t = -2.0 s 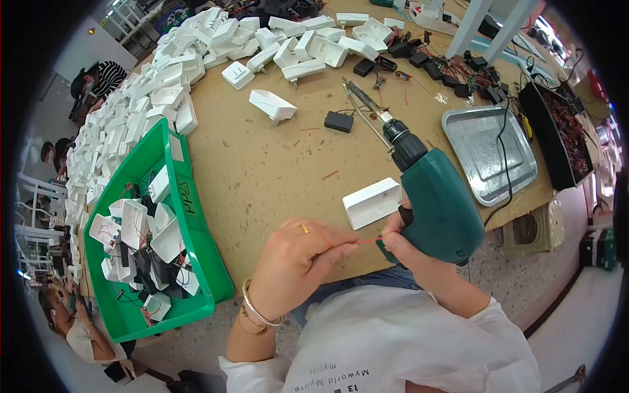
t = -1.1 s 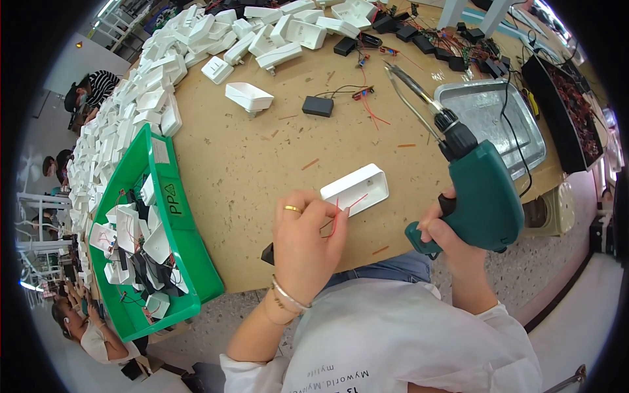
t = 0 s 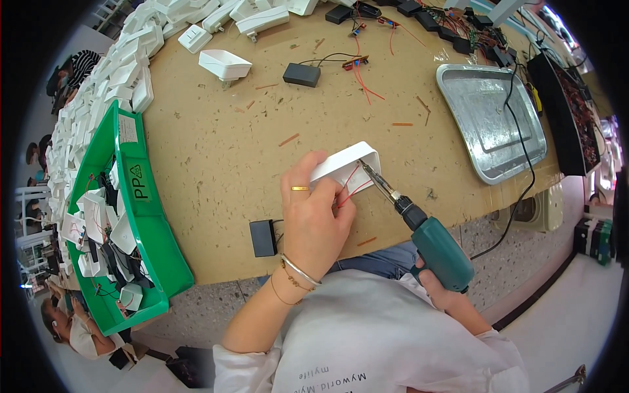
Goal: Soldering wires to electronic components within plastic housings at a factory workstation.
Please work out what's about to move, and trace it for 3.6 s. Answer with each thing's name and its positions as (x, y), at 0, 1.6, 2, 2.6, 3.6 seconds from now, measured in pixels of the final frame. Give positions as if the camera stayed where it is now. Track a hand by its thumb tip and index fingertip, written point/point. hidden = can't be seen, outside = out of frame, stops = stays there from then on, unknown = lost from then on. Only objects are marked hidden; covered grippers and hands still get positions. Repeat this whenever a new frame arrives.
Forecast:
green soldering gun: (435, 246) (432, 250) (432, 249) (438, 251) (440, 259)
left hand: (342, 196)/(337, 196) (339, 196)/(335, 197) (338, 195)/(334, 197) (338, 194)/(334, 195) (340, 180)/(331, 188)
right hand: (417, 271)/(420, 262) (416, 272)/(421, 256) (415, 272)/(421, 255) (421, 272)/(423, 261) (417, 284)/(434, 229)

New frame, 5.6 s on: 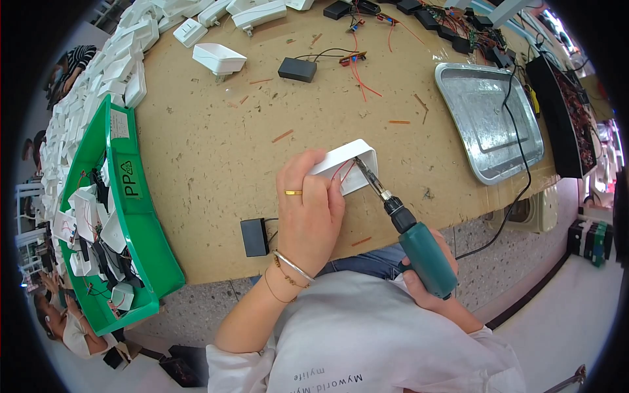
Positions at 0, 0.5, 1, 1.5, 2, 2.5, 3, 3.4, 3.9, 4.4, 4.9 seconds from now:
green soldering gun: (422, 251) (422, 249) (423, 249) (426, 252) (462, 261) (466, 239) (450, 177) (465, 171) (463, 172) (465, 172) (479, 171)
white plastic housing: (344, 167) (345, 168) (345, 168) (345, 169) (345, 170) (331, 166) (64, 240) (67, 223) stops
white plastic housing: (219, 59) (219, 59) (219, 59) (219, 59) (219, 59) (219, 59) (219, 59) (219, 59) (233, 94) (321, 155) (306, 124)
black component with circuit board and red wires: (297, 70) (297, 70) (297, 70) (297, 70) (297, 70) (297, 70) (297, 70) (297, 70) (297, 70) (297, 70) (268, 117)
left hand: (334, 182)/(326, 185) (334, 182)/(326, 185) (335, 182)/(327, 185) (335, 182)/(327, 185) (337, 186)/(327, 188) (327, 196)/(307, 148) (71, 250)/(62, 247) (206, 43)/(179, 40) (236, 88)/(221, 72) (316, 165)/(315, 144) (334, 61)/(341, 53)
right hand: (402, 274)/(411, 248) (402, 271)/(411, 248) (406, 270)/(410, 246) (409, 270)/(418, 239) (434, 284)/(433, 254) (442, 270)/(433, 225) (461, 213)/(421, 186) (475, 204)/(431, 180) (476, 204)/(428, 182) (479, 203)/(430, 181) (487, 200)/(447, 173)

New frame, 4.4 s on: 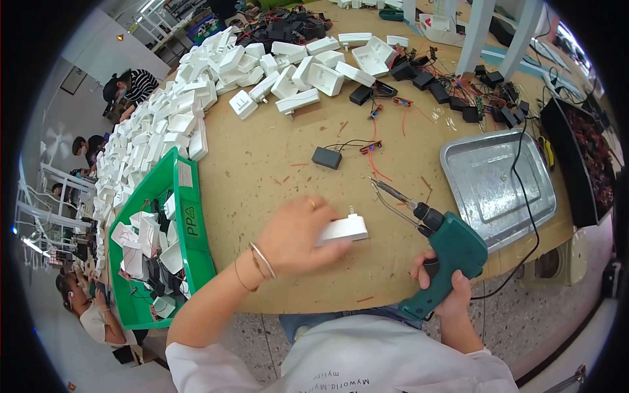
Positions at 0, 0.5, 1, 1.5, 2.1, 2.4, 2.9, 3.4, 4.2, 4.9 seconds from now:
green soldering gun: (455, 245) (469, 242) (467, 235) (469, 255) (434, 301) (435, 303) (435, 296) (429, 295) stops
white plastic housing: (336, 232) (325, 208) (325, 208) (342, 228) (342, 227) (342, 227) (343, 227) (344, 226) (345, 226) hidden
black component with circuit board and red wires: (326, 157) (303, 195) (282, 232) (286, 236) (286, 237) (286, 238) (286, 237) (286, 237) (287, 237) hidden
left hand: (333, 238)/(335, 221) (354, 149)/(359, 142) (282, 215)/(285, 217) (350, 246)/(340, 247) stops
right hand: (463, 272)/(426, 252) (474, 268)/(441, 245) (473, 263)/(441, 242) (471, 289)/(441, 262) (412, 329)/(423, 291) (409, 331)/(420, 302) (411, 324)/(423, 295) (404, 324)/(421, 289) (406, 316)/(419, 292) (408, 317)/(416, 295)

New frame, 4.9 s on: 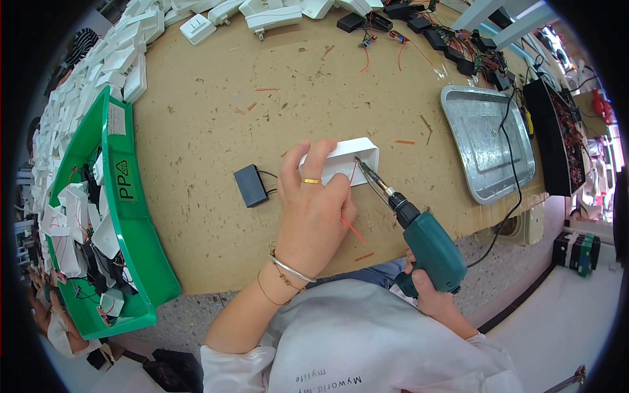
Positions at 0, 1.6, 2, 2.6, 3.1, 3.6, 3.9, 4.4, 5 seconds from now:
green soldering gun: (429, 243) (428, 243) (429, 244) (435, 252) (446, 253) (438, 255) (438, 253) (436, 248) (433, 248)
right hand: (413, 274)/(411, 248) (407, 272)/(412, 251) (407, 273)/(414, 245) (421, 284)/(413, 247) (429, 288)/(415, 248) (416, 284)/(416, 251) (419, 285)/(414, 248) (411, 280)/(422, 244) (410, 279)/(419, 245)

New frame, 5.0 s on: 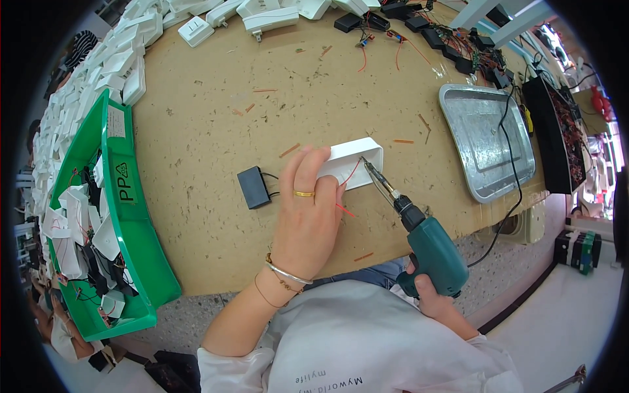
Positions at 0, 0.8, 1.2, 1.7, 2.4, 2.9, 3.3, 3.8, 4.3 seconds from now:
green soldering gun: (432, 248) (432, 245) (433, 246) (434, 247) (434, 248) (433, 247) (434, 247) (447, 260) (448, 259)
right hand: (410, 279)/(419, 244) (409, 274)/(416, 250) (409, 273)/(415, 251) (411, 277)/(419, 247) (410, 279)/(419, 246) (409, 277)/(418, 246) (410, 277)/(419, 248) (427, 295)/(413, 254) (431, 294)/(415, 251)

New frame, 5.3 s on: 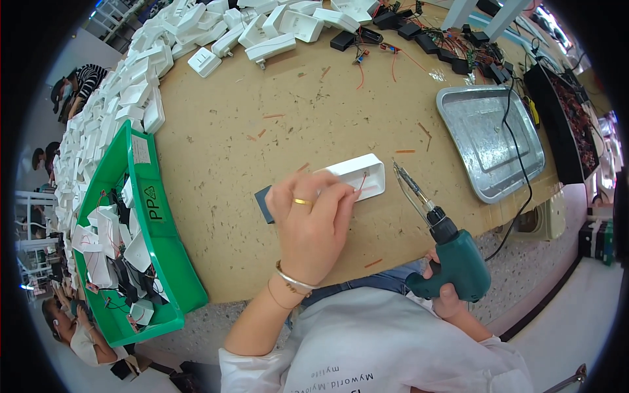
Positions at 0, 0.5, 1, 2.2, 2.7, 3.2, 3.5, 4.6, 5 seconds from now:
green soldering gun: (458, 258) (450, 262) (438, 253) (438, 246) (440, 246) (439, 246) (440, 245) (455, 251) (463, 255)
left hand: (346, 198)/(343, 195) (347, 186)/(343, 188) (348, 185)/(343, 185) unknown
right hand: (441, 292)/(428, 252) (433, 292)/(426, 254) (419, 283)/(424, 252) (418, 274)/(424, 251) (421, 278)/(427, 248) (425, 275)/(422, 249) (423, 276)/(424, 253) (440, 283)/(429, 252) (450, 286)/(433, 257)

